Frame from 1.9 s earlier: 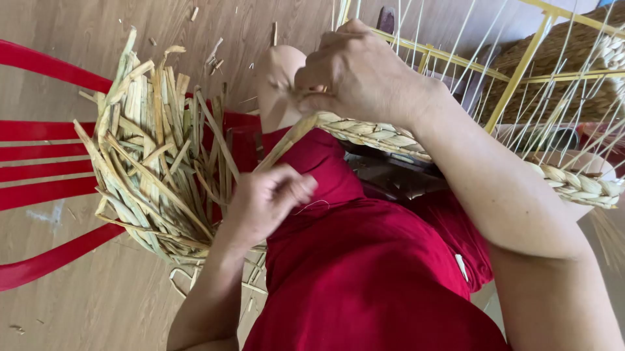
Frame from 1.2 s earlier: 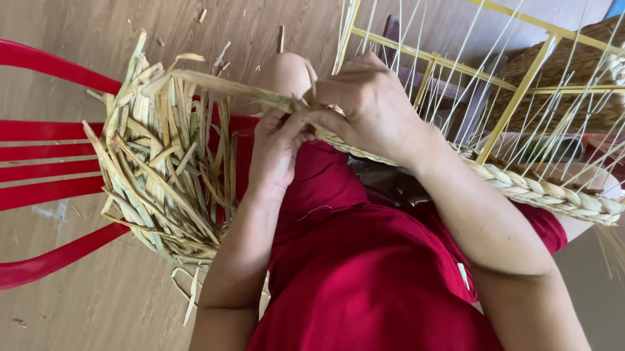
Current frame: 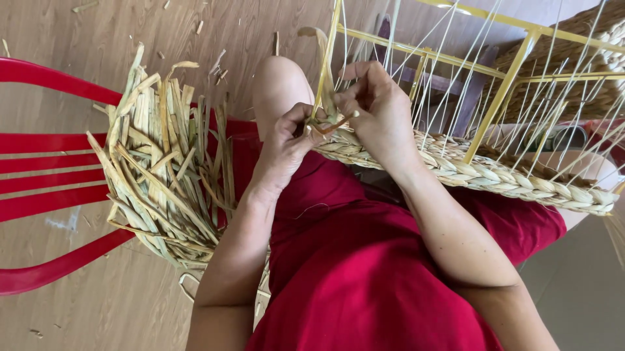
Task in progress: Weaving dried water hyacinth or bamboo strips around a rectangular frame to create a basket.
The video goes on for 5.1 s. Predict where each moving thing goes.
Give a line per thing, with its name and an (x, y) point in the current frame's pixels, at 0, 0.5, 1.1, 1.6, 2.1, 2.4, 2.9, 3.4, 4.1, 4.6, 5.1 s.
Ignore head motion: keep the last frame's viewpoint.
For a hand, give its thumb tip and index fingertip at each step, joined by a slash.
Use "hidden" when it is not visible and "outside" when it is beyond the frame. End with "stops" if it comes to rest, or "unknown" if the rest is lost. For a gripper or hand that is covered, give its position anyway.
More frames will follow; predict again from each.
rectangular woven basket with yellow frame: (461, 102) (464, 105) (457, 101) (458, 100) (453, 103) (457, 108) (459, 109) (457, 112) (455, 100) (451, 100) (448, 105)
long wide dried hyacinth strip: (320, 47) (322, 67) (405, 109) (396, 257) (399, 228) (409, 236) (405, 235) (392, 245) (401, 224) stops
left hand: (327, 131)/(325, 125) (325, 132)/(324, 123) (309, 125)/(304, 107) (324, 117)/(322, 109) (323, 133)/(324, 120) (338, 142)/(337, 134) (329, 130)/(326, 122) (337, 132)/(338, 130) (312, 98)/(327, 100) (335, 139)/(316, 105) (332, 151)/(309, 113)
right hand: (336, 100)/(346, 77) (330, 96)/(348, 56) (375, 157)/(376, 159) (381, 252)/(364, 244) (333, 128)/(337, 118) (375, 132)/(362, 105) (350, 126)/(350, 99) (352, 148)/(365, 136) (374, 185)/(392, 134) (388, 164)/(397, 135) (383, 175)/(394, 149)

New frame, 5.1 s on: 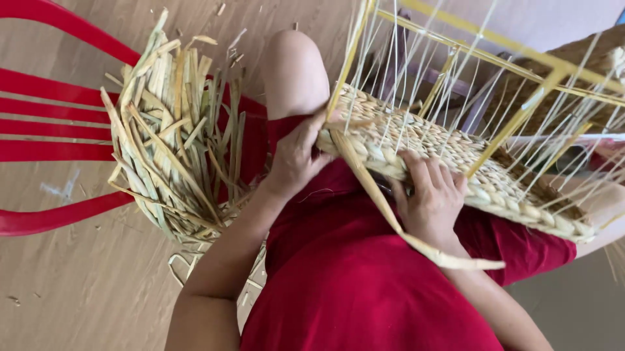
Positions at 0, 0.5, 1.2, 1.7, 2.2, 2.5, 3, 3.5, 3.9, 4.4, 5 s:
rectangular woven basket with yellow frame: (464, 117) (463, 117) (457, 112) (470, 112) (473, 109) (481, 111) stops
long wide dried hyacinth strip: (402, 234) (402, 234) (402, 234) (402, 234) (404, 246) (315, 273) (291, 277) (494, 182) (501, 147) (444, 125) (443, 176)
slender pale dried hyacinth strip: hidden hidden hidden (499, 186) (490, 187) (484, 188) (473, 187) (423, 177) (388, 170) (398, 188) (434, 221)
left hand: (344, 150)/(328, 109) (260, 114)/(240, 101) (275, 124)/(277, 115) (336, 124)/(336, 112) (354, 121)/(351, 109) (349, 129)/(345, 120) (352, 141)/(344, 136) (357, 123)/(364, 108) (363, 128)/(363, 119) (361, 123)/(363, 118) (380, 136)/(386, 131)
right hand: (391, 179)/(405, 154) (392, 180)/(408, 147) (400, 194)/(395, 164) outside (557, 261)/(566, 249) (389, 144)/(394, 137) (358, 138)/(368, 126) (411, 170)/(411, 159) (392, 150)/(395, 140) (393, 147)/(394, 139) (445, 179)/(458, 169)

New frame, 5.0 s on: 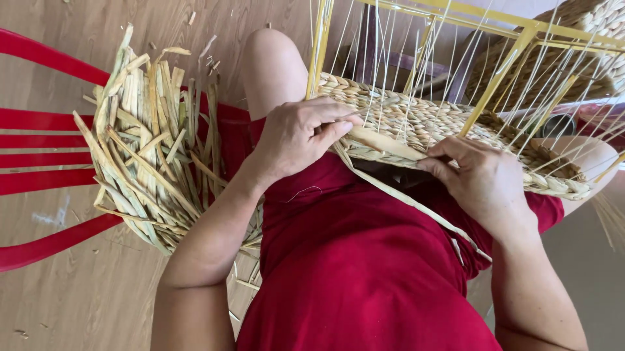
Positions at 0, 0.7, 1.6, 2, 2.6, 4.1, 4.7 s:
long wide dried hyacinth strip: (420, 158) (401, 149) (397, 203) (404, 203) (413, 139) (496, 116) (439, 161)
slender pale dried hyacinth strip: (415, 205) (382, 156) (509, 196) (393, 152) (403, 159) (421, 187) (420, 185)
left hand: (350, 128)/(355, 121) (354, 144)/(360, 134) (363, 129)/(361, 133) (349, 120)/(356, 103) (378, 152)/(373, 139) (377, 130)/(373, 133) (368, 122)/(365, 109)
right hand: (424, 161)/(435, 149) (412, 148)/(418, 141) (422, 168)/(409, 156) (401, 159)/(415, 153) (415, 143)/(418, 138) (448, 155)/(456, 121) (425, 176)/(442, 162)

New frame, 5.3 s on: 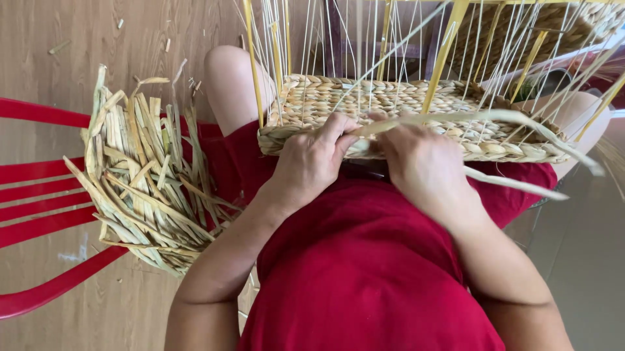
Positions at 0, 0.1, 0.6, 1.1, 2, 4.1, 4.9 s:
rectangular woven basket with yellow frame: (410, 66) (410, 65) (412, 66) (402, 69) (393, 77) (407, 70) (401, 71)
long wide dried hyacinth strip: (478, 175) (478, 185) (416, 190) (415, 189) (415, 189) (415, 189) (398, 196)
slender pale dried hyacinth strip: (478, 116) (478, 142) (493, 147) (437, 148) (451, 159) (471, 166) (471, 166)
left hand: (355, 134)/(347, 128) (351, 136)/(345, 128) (366, 125)/(364, 126) (306, 120)/(311, 99) (170, 145)/(167, 142) (358, 129)/(357, 109) (351, 152)/(343, 146)
right hand: (384, 141)/(374, 117) (372, 134)/(364, 111) (412, 149)/(416, 116) (438, 146)/(457, 140) (477, 144)/(476, 137) (557, 202)/(580, 171) (356, 142)/(364, 129)

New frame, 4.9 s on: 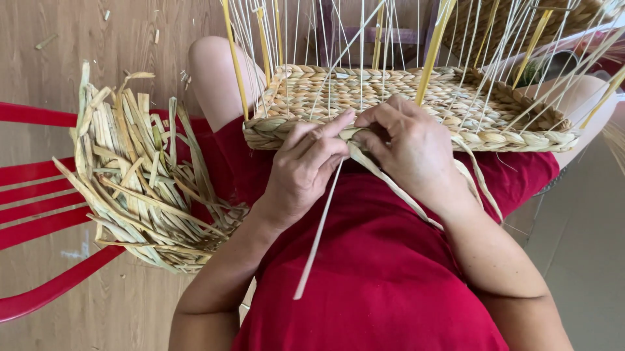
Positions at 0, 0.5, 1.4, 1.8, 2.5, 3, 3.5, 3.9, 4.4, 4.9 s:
rectangular woven basket with yellow frame: (400, 63) (404, 62) (408, 61) (404, 62) (407, 65) (411, 65) (411, 67) (410, 63) (413, 63) (414, 67)
long wide dried hyacinth strip: (400, 193) (393, 158) (443, 111) (471, 86) (538, 148) (576, 169) (512, 220) (436, 177) (439, 173) (427, 165)
slender pale dried hyacinth strip: (474, 164) (474, 164) (474, 164) (493, 217) (428, 159) (470, 163) (558, 108) (547, 106) (596, 164) (497, 176)
long tan dried hyacinth strip: hidden hidden (423, 261) (378, 155) (418, 171) (468, 172) (511, 118) (539, 142) (566, 194) (524, 194)
left hand: (350, 150)/(342, 145) (361, 136)/(361, 115) (357, 148)/(359, 139) (365, 115)/(364, 117) (350, 117)/(345, 117) (400, 140)/(394, 133) (379, 137)/(373, 126) (392, 116)/(389, 113) (398, 124)/(403, 122) (393, 126)/(397, 106)
right hand: (356, 139)/(364, 125) (404, 171)/(410, 160) (356, 117)/(371, 114) (397, 153)/(396, 149) (428, 162)/(452, 146) (435, 140)/(443, 126) (397, 114)/(407, 83) (460, 148)/(449, 141) (437, 148)/(455, 140) (436, 178)/(448, 173)

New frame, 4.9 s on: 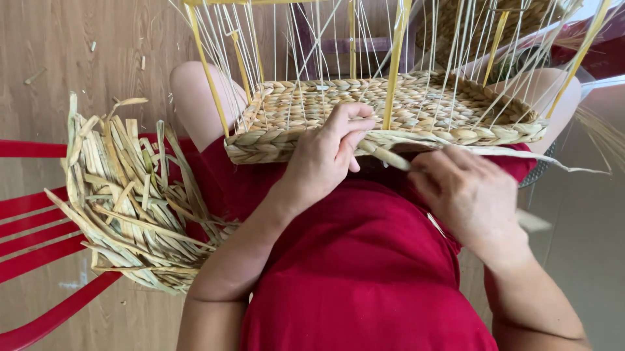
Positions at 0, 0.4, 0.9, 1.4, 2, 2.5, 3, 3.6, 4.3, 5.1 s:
rectangular woven basket with yellow frame: (379, 70) (384, 75) (382, 77) (381, 73) (366, 64) (360, 67) (361, 68) (359, 76) (358, 73) (364, 76)
long wide dried hyacinth strip: (398, 162) (349, 59) (420, 53) (507, 144) (465, 134) (465, 134) (465, 134) (508, 127) (392, 174) (409, 153)
slender pale dried hyacinth strip: (498, 152) (498, 152) (498, 152) (498, 152) (498, 152) (498, 152) (409, 160) (460, 102) (526, 148) hidden
long tan dried hyacinth strip: (473, 180) (437, 183) (437, 183) (437, 183) (437, 183) (437, 183) (460, 150) (484, 116) (520, 174) hidden
left hand: (363, 128)/(365, 109) (380, 150)/(368, 141) (374, 123)/(371, 124) (307, 121)/(310, 110) (199, 101)/(215, 90) (193, 107)/(180, 89) (362, 148)/(392, 123) (369, 133)/(366, 122) (383, 122)/(380, 122) (388, 128)/(392, 129)
right hand: (412, 173)/(422, 168) (385, 128)/(370, 110) (412, 89)/(427, 43) (467, 141)/(477, 138) (543, 123)/(538, 98) (593, 191)/(574, 172) (415, 167)/(410, 151) (411, 121)/(418, 85) (433, 168)/(424, 168) (432, 177)/(423, 174)

